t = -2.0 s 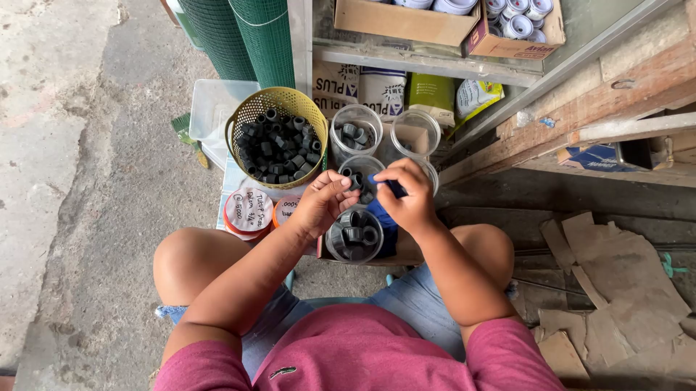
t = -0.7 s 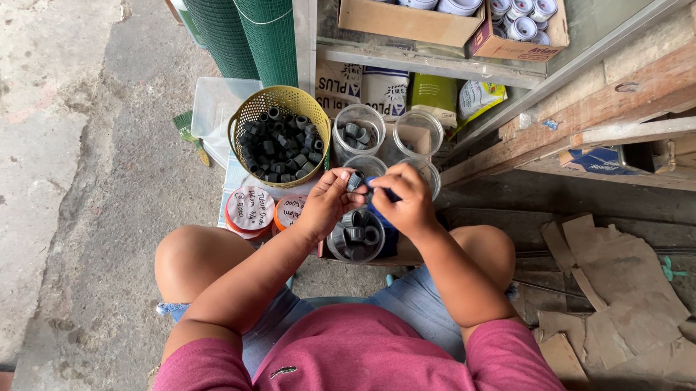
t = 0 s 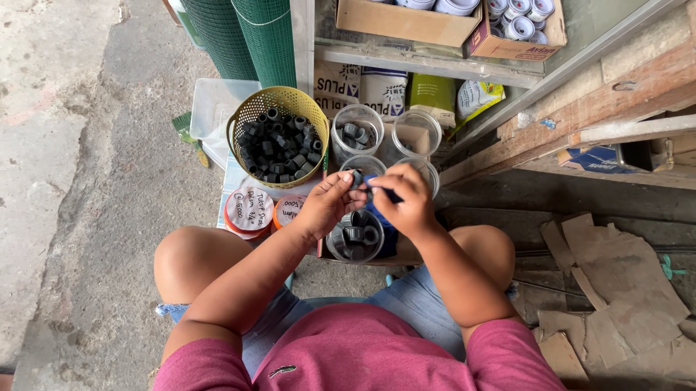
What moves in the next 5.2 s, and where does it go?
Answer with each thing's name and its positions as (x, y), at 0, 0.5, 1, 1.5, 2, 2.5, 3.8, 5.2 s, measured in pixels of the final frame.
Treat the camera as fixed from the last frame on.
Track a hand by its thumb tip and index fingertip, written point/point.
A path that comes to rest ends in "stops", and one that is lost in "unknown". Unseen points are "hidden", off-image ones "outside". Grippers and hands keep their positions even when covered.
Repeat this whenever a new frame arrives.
dark gray pipe fitting: (356, 180) (355, 182) (350, 179) (358, 183) (356, 189) (353, 180) (351, 196) hidden
left hand: (349, 176)/(359, 174) (347, 175)/(359, 184) (340, 171)/(357, 177) (354, 185)/(361, 170) (353, 181)/(355, 181) (348, 178)/(354, 167) (343, 174)/(348, 180) (267, 153)/(272, 139)
right hand: (378, 185)/(372, 183) (368, 189)/(362, 187) (380, 181)/(374, 181) (379, 185)/(371, 184) (368, 194)/(362, 194) (375, 186)/(368, 185) (363, 204)/(357, 207) (358, 243)/(349, 239)

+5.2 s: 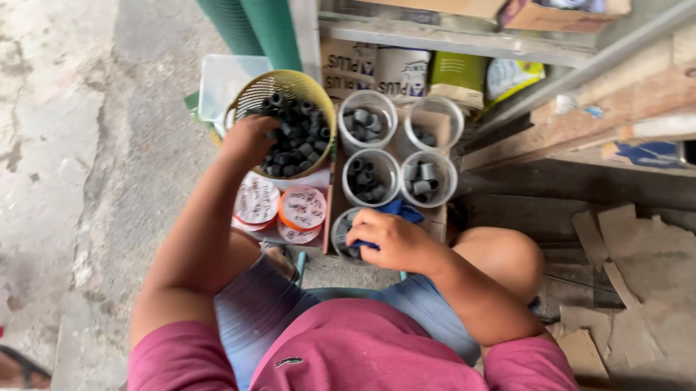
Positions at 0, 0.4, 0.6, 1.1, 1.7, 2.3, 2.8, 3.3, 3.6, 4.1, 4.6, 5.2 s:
blue cloth: (398, 213) (387, 215) (371, 228) (386, 242) (386, 303) (404, 271) (409, 245) (408, 257) (409, 266) (416, 256) (404, 243) (412, 258)
dark gray pipe fitting: hidden hidden (302, 120) (359, 200) (358, 246) (378, 215) (388, 206) (386, 217) (384, 219) (399, 231) (371, 206) (389, 224)
left hand: (273, 141)/(278, 126) (291, 134)/(297, 125) (303, 130)/(301, 116) (365, 211)/(366, 197) (355, 244)/(364, 219) (371, 211)/(373, 192) (386, 217)/(386, 193) (387, 223)/(383, 196) (384, 220)/(380, 195) (405, 244)/(405, 222) (369, 204)/(368, 185) (389, 238)/(395, 219)
right hand: (363, 248)/(352, 244) (359, 236)/(350, 234) (361, 232)/(353, 229) (377, 202)/(375, 193) (377, 265)/(379, 265) (401, 238)/(401, 228) (404, 210)/(407, 198) (400, 227)/(418, 225) (405, 233)/(414, 240) (408, 232)/(420, 211) (382, 232)/(402, 208) (401, 223)/(401, 218)

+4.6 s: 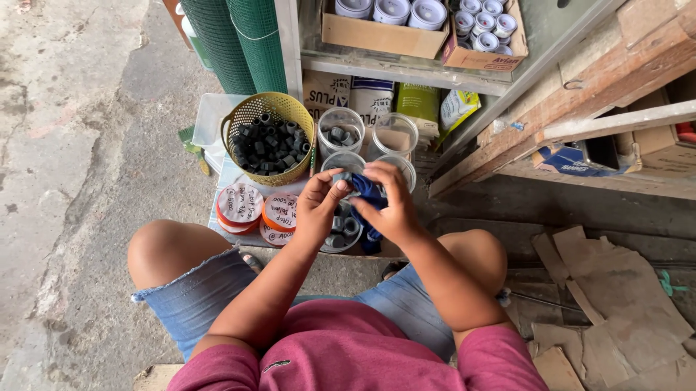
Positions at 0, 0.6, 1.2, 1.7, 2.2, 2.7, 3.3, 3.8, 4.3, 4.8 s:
blue cloth: (370, 204) (378, 227) (373, 220) (379, 230) (370, 218) (377, 228) (374, 224) (374, 232) stops
dark gray pipe fitting: (343, 179) (357, 193) (350, 180) (356, 189) (343, 182) (355, 185) (352, 177) (357, 185) (349, 179) (352, 179)
left hand: (341, 182)/(340, 169) (357, 200)/(361, 181) (352, 185)/(352, 170) (358, 198)/(360, 176) (349, 184)/(343, 171) (361, 192)/(354, 172) (353, 183)/(344, 166) (352, 193)/(354, 168) (353, 181)/(348, 174) (348, 180)/(353, 167)
right hand: (351, 197)/(366, 172) (368, 196)/(368, 193) (360, 189)/(362, 185) (370, 197)/(366, 181) (353, 195)/(364, 190) (366, 194)/(372, 188) (360, 189)/(370, 184) (367, 196)/(370, 188) (358, 191)/(368, 189) (362, 194)/(375, 187)

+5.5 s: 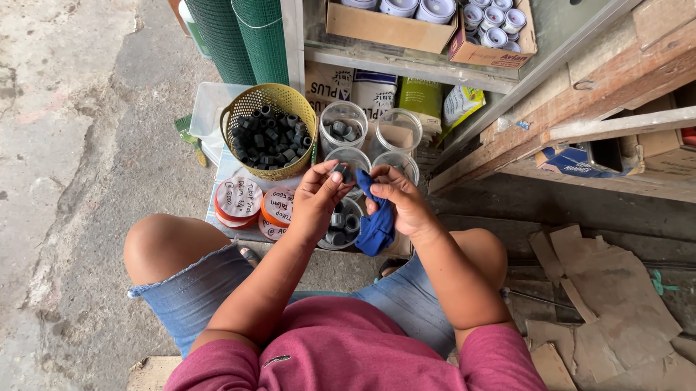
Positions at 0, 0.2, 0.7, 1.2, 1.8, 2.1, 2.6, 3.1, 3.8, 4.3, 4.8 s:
dark gray pipe fitting: (340, 172) (343, 176) (354, 178) (356, 181) (355, 177) (355, 177) (352, 178) (352, 179) (353, 178) (353, 184) (349, 180)
left hand: (336, 175)/(336, 162) (346, 183)/(340, 166) (352, 181)/(353, 164) (348, 183)/(351, 168) (347, 184)/(352, 168) (346, 183)/(351, 171) (340, 181)/(343, 170) (347, 184)/(350, 174) (346, 181)/(352, 178) (343, 179)/(355, 182) (340, 178)/(350, 183)
right hand: (371, 189)/(371, 174) (375, 181)/(376, 169) (363, 191)/(362, 184) (380, 181)/(379, 176) (359, 192)/(357, 185) (362, 190)/(360, 186) (363, 184)/(362, 179) (367, 182)/(364, 178) (364, 182)/(361, 179) (365, 185)/(362, 180) (383, 168)/(378, 164)

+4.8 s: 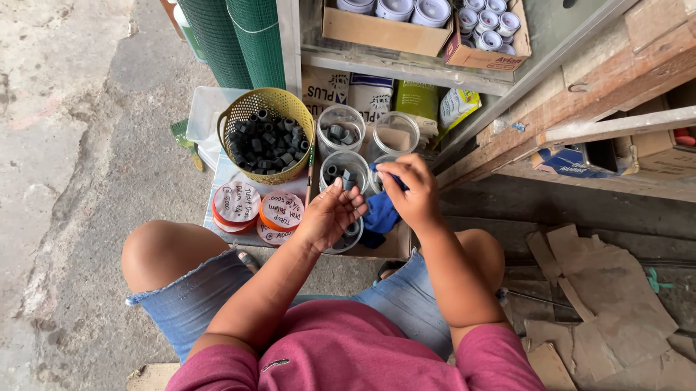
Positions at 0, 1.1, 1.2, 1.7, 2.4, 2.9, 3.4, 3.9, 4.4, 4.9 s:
blue cloth: (381, 212) (368, 204) (365, 206) (368, 207) stops
dark gray pipe fitting: (348, 182) (333, 175) (333, 177) (334, 181) (339, 179) (339, 183) (340, 183) (337, 176) (334, 171) (333, 177)
left hand: (339, 181)/(349, 186) (334, 181)/(326, 171) (338, 185)/(327, 171) (338, 190)/(330, 180) (334, 188)/(339, 192) (342, 193)/(333, 185) (341, 196)/(334, 181) (328, 178)/(336, 175) (328, 176)/(335, 160) (334, 183)/(332, 169)
right hand: (382, 171)/(377, 167) (362, 156)/(360, 152) (354, 170)/(351, 166) (360, 161)/(357, 158) (351, 177)/(347, 174) (350, 178)/(348, 175) (351, 179)/(350, 176) (358, 171)/(355, 168) (341, 184)/(337, 180) (346, 178)/(344, 175)

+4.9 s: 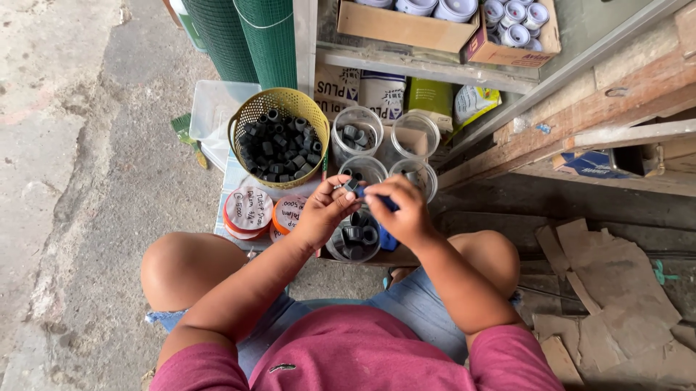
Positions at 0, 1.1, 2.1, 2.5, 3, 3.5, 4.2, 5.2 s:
blue cloth: (387, 226) (404, 214) (383, 213) (385, 210) (388, 223) (384, 224) stops
dark gray pipe fitting: (351, 188) (421, 135) hidden hidden hidden hidden hidden hidden
dark gray pipe fitting: hidden hidden hidden (302, 134) (352, 186) (351, 189) (354, 182) (351, 193)
left hand: (352, 194)/(349, 179) (356, 195)/(352, 181) (302, 140)/(302, 136) (304, 145)/(302, 129) (341, 185)/(340, 169) (346, 190)/(341, 177) (349, 186)/(351, 173) (356, 196)/(350, 193)
right hand: (369, 194)/(367, 191) (420, 144)/(448, 130) (378, 177)/(385, 173) (381, 170)/(382, 158) (374, 189)/(372, 184) (363, 194)/(359, 193) (369, 186)/(375, 181) (364, 191)/(367, 186)

